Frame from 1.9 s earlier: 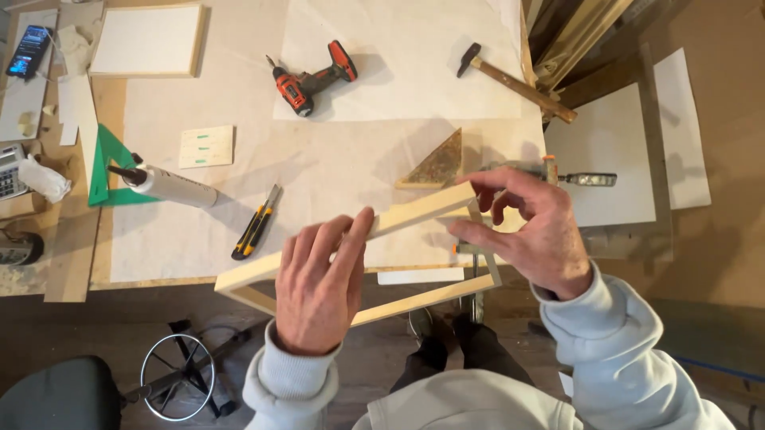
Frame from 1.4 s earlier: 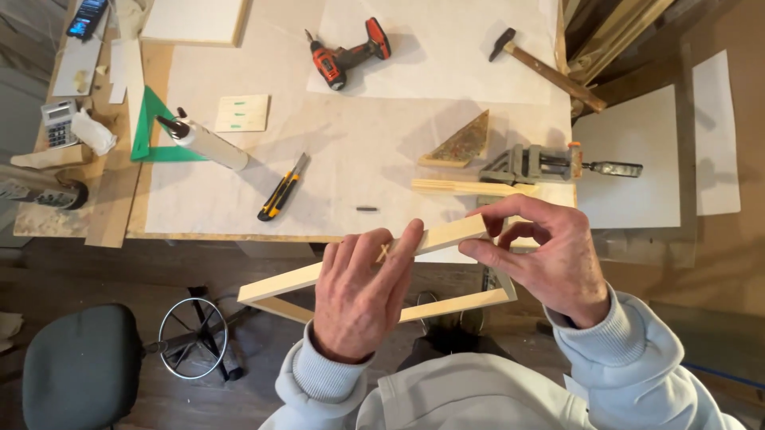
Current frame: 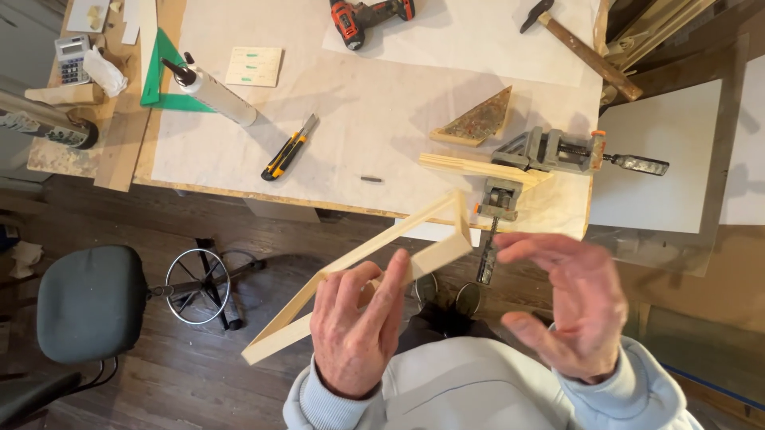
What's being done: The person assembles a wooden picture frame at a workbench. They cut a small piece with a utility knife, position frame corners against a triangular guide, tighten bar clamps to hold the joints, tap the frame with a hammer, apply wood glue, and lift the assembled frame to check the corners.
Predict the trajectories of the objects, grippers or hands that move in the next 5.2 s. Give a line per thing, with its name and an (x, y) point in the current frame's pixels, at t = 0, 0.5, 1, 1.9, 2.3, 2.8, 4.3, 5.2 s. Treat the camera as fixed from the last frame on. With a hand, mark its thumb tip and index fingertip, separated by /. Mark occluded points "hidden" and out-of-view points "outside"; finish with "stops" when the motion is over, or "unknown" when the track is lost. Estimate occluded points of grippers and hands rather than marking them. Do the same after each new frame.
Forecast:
light wooden picture frame: (359, 275) (376, 294) (366, 298) (350, 304) (339, 314) (351, 314) (297, 191) (295, 181)
left hand: (399, 282)/(403, 252) (406, 298)/(409, 265) (400, 297)/(406, 264) (383, 302)/(386, 274) (372, 309)/(370, 278) (365, 302)/(360, 268) (193, 245)/(179, 212) (199, 245)/(180, 211)
right hand: (506, 320)/(544, 266) (470, 338)/(510, 254) (486, 370)/(496, 260) (535, 272)/(530, 254) (583, 230)/(567, 254) (517, 271)/(526, 262) (559, 244)/(560, 227) (583, 269)/(583, 311)

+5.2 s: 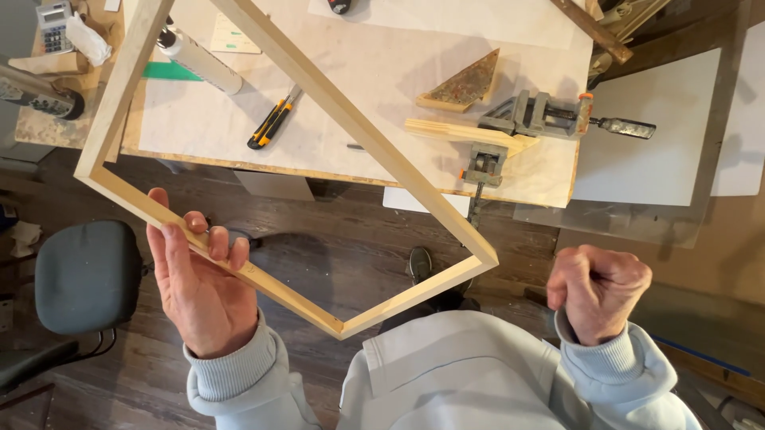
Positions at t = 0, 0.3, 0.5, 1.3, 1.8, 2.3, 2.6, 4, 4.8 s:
light wooden picture frame: (273, 161) (290, 164) (291, 164) (293, 173) (270, 166) (254, 161) (181, 56) outside outside
left hand: (169, 227)/(151, 192) (171, 228)/(154, 195) (174, 232)/(154, 199) (176, 245)/(156, 212) (174, 235)/(149, 207) (162, 237)/(136, 207) (160, 187)/(127, 153) outside (458, 169)/(477, 148)
right hand: (570, 255)/(567, 298) (482, 269)/(489, 241) (490, 267)/(490, 236) (504, 230)/(482, 234) (569, 260)/(568, 250) (573, 274)/(572, 296) (565, 272)/(561, 298) unknown

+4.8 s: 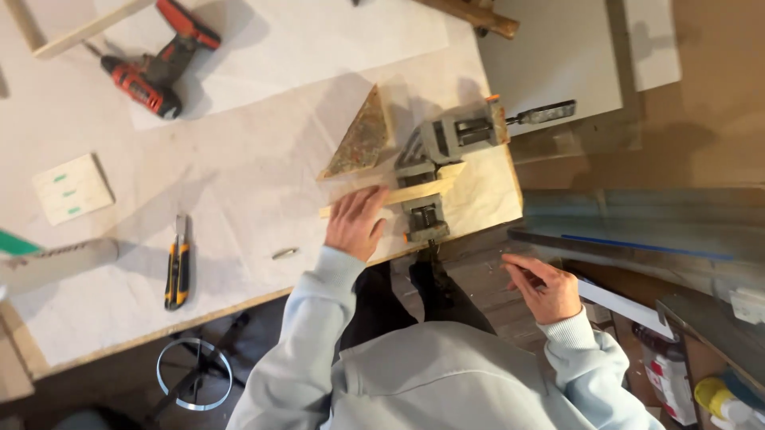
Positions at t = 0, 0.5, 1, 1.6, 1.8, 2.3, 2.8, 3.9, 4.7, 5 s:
yellow and black utility knife: (178, 265) (178, 265) (218, 262) (468, 252) (504, 237) (497, 207) (488, 211) (499, 202) (497, 213) (505, 197)
left hand: (379, 214)/(384, 187) (325, 244)/(305, 223) (244, 274)/(219, 259) (486, 272)/(462, 229) (499, 259)/(478, 211) (435, 200)/(430, 173) stops
right hand: (510, 273)/(506, 256) (520, 250)/(521, 249) (385, 269)/(369, 252) (464, 247)/(451, 215) (483, 211)/(479, 191) (477, 187)/(474, 174) (470, 194)/(463, 181) (480, 190)/(473, 177) (474, 198)/(470, 182) (480, 192)/(471, 179)

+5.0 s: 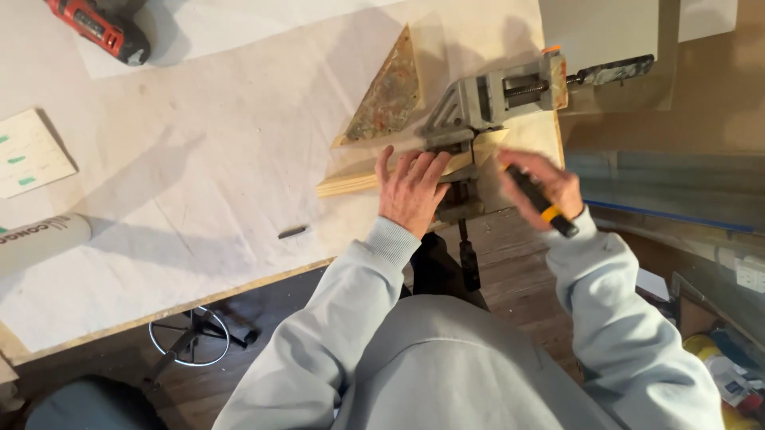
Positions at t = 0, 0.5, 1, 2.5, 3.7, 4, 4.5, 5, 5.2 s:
yellow and black utility knife: (535, 197) (546, 197) (605, 261) outside outside outside (449, 421) (196, 290) (208, 265)
left hand: (447, 184)/(447, 156) (448, 181)/(447, 152) (510, 255)/(497, 218) (562, 371)/(557, 351) (529, 350)/(521, 327) (525, 351)/(518, 324) (450, 344)/(418, 307) (236, 271)/(200, 255) (261, 248)/(220, 233)
right hand: (502, 182)/(493, 167) (497, 185)/(495, 166) (556, 242)/(558, 220) (581, 395)/(606, 371) (535, 360)/(524, 344) (536, 365)/(518, 346) (457, 373)/(450, 326) (389, 334)/(379, 311) (434, 303)/(426, 286)

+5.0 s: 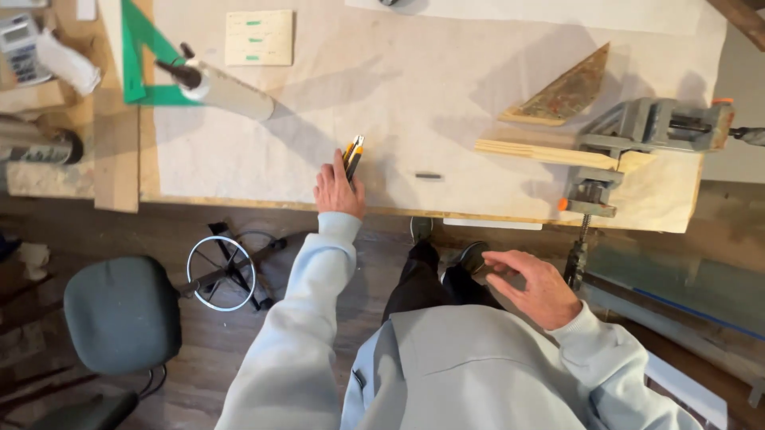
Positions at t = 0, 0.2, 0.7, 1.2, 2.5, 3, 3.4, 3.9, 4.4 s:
yellow and black utility knife: (351, 161) (367, 149) (352, 161) stops
mottled triangular wooden guide: (567, 92) (567, 92) (567, 92) (589, 87) (574, 145) (591, 134) outside outside outside
grey corner clamp with wood strip: (622, 146) (622, 146) (622, 146) (629, 147) (589, 172) (599, 160) outside outside outside
left hand: (356, 181)/(339, 152) (382, 174)/(363, 142) (548, 124)/(548, 83) (562, 105)/(572, 75) (549, 246)/(528, 234) (563, 243)/(528, 221) (571, 93)/(529, 73) outside outside
right hand: (489, 277)/(486, 255) (542, 268)/(540, 250) (671, 179)/(682, 158) (636, 159)/(636, 146) (660, 164)/(655, 116) (676, 159)/(671, 103) outside outside outside

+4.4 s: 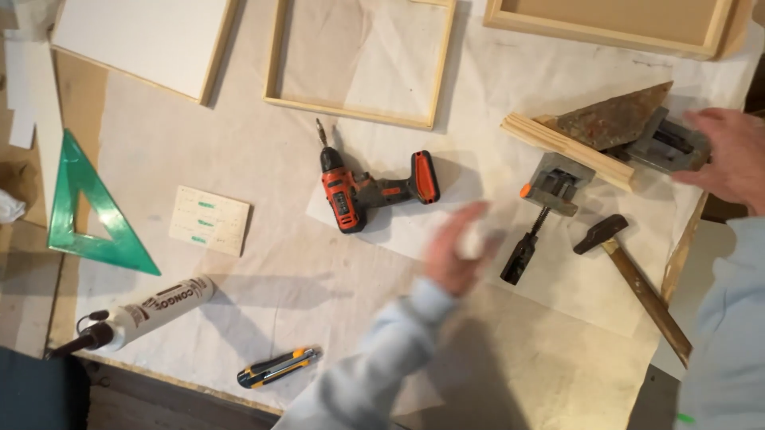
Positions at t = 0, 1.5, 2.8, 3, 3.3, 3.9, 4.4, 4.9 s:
light wooden picture frame: (359, 50) (316, 197) (402, 255) stops
red and black cordless drill: (373, 191) (413, 78) (434, 68) stops
white glue bottle with dark nozzle: (149, 311) (149, 311) (149, 311) (176, 321) (158, 357) (125, 348) (133, 342) (173, 327)
left hand: (489, 241)/(477, 200) (300, 265)/(305, 258) (189, 334)/(111, 314) (202, 333)/(140, 303) (197, 358)/(158, 323) (180, 338)/(158, 313) (190, 329)/(167, 301) (205, 332)/(178, 290)
right hand: (681, 176)/(686, 116) (428, 105)/(434, 81) outside/(273, 424) (159, 380)/(145, 350) (127, 359)/(116, 343) (84, 356)/(65, 356) (77, 360)/(54, 357) (126, 363)/(108, 328)

